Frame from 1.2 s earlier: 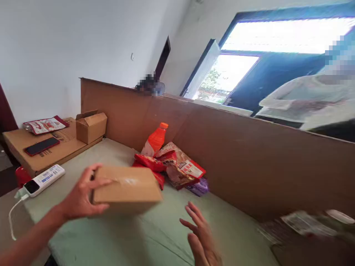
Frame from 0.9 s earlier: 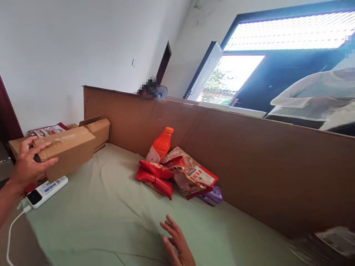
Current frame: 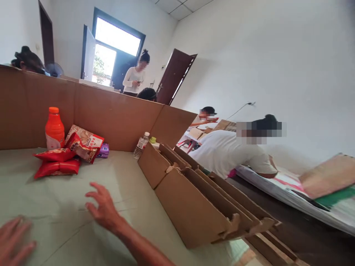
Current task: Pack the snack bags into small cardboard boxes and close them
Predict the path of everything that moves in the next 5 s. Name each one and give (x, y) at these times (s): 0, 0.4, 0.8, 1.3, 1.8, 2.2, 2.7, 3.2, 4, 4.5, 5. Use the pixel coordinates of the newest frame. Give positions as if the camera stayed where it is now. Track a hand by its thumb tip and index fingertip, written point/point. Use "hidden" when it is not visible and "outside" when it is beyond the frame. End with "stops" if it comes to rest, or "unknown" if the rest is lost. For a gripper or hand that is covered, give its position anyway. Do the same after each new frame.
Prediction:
small cardboard box with clear tape: (155, 164) (156, 165) (91, 217) (59, 232) (74, 217) (72, 218) (46, 246) (31, 262) (28, 261) (36, 248) (45, 249)
red snack bag: (55, 154) (55, 154) (55, 154) (55, 154) (55, 154) (50, 161) (69, 166) (64, 225) (61, 245) (60, 259) hidden
right hand: (89, 204)/(85, 194) (156, 160)/(156, 159) (118, 227)/(115, 233) (123, 232)/(104, 232) (75, 158)/(75, 159) (58, 157)/(57, 159) (74, 182)/(77, 180) (79, 213)/(81, 221) (58, 265)/(57, 259) (96, 232)/(94, 223) (95, 240)/(87, 213)

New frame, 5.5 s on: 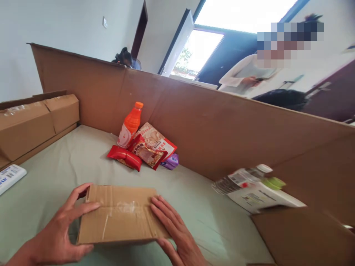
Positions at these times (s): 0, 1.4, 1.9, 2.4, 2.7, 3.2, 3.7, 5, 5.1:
small cardboard box with clear tape: (122, 216) (78, 123) stops
long brown cardboard box: outside outside outside outside (160, 242) (139, 217) stops
red and brown snack bag: (148, 152) (148, 152) (148, 152) (148, 152) (148, 152) (148, 152) (148, 151) (130, 213) (130, 213)
right hand: (156, 237)/(150, 206) (79, 155)/(81, 153) outside/(273, 260) outside outside (189, 179)/(181, 177) (157, 152)/(155, 153) (176, 216)/(163, 215) (199, 225)/(186, 221)

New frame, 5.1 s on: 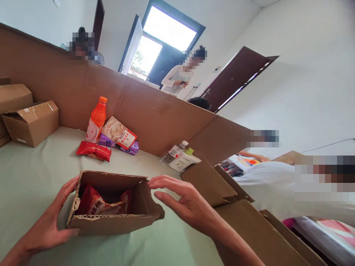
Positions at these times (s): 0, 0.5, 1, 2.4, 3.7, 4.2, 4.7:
long brown cardboard box: (114, 203) (104, 206) (107, 205) outside hidden hidden hidden
red snack bag: (94, 151) (94, 151) (94, 151) (94, 151) (94, 151) (104, 150) (125, 160)
left hand: (80, 226)/(78, 181) (78, 220)/(81, 199) (78, 213)/(75, 188) outside (92, 201)/(92, 188) unknown
right hand: (153, 191)/(145, 191) (146, 233)/(136, 197) (152, 204)/(145, 176) (91, 201)/(86, 195) (109, 167)/(105, 164) (119, 157)/(117, 156) (204, 195)/(207, 184)

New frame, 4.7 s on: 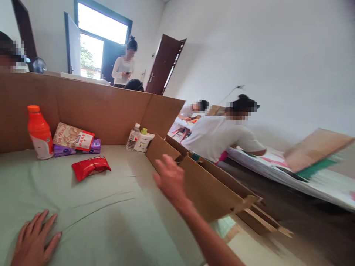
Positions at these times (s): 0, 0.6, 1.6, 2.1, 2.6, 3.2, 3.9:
small cardboard box with notched flaps: (211, 188) (121, 221) (62, 232) (46, 251) (43, 257) (37, 246) (55, 246)
red snack bag: (90, 168) (90, 168) (92, 165) (89, 208) (61, 254) (63, 235) hidden
left hand: (54, 233)/(54, 218) (54, 259)/(48, 219) outside/(18, 226) outside/(22, 220) outside/(31, 222) outside/(21, 230) outside/(36, 257)
right hand: (155, 173)/(155, 162) (145, 214)/(143, 220) (100, 165)/(97, 164) (88, 203)/(85, 206) (76, 245)/(65, 249) (97, 241)/(88, 192) (102, 212)/(94, 203)

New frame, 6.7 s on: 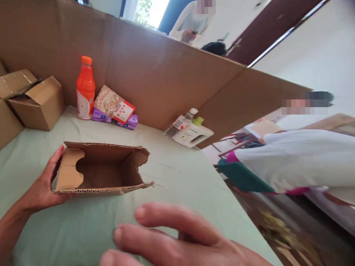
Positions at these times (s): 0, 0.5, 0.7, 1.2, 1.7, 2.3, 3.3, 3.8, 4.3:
small cardboard box with torn flap: (101, 169) (99, 168) (98, 168) (96, 168) (88, 180) (83, 193) (83, 193) (83, 193) (96, 184)
beige squirrel-print snack bag: (115, 104) (115, 104) (110, 104) (146, 56) (94, 146) (90, 151) (88, 157) (101, 155) (96, 162)

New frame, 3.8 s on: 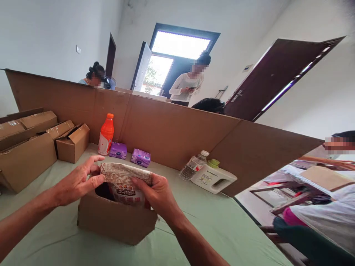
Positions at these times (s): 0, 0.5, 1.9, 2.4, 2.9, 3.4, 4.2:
small cardboard box with torn flap: (116, 214) (119, 212) (112, 202) (116, 205) (116, 206) (57, 185) (42, 169)
beige squirrel-print snack bag: (126, 185) (123, 190) (114, 202) (114, 202) hidden hidden hidden
left hand: (104, 175)/(106, 160) (103, 225)/(97, 213) (88, 228)/(95, 212) (89, 204)/(93, 183) (91, 203)/(101, 186) (45, 198)/(36, 184) (66, 204)/(66, 191)
right hand: (129, 178)/(133, 187) (129, 182)/(137, 194) (116, 251)/(113, 229) (144, 207)/(140, 194) (146, 218)/(139, 198) (108, 185)/(106, 178) (90, 209)/(87, 202)

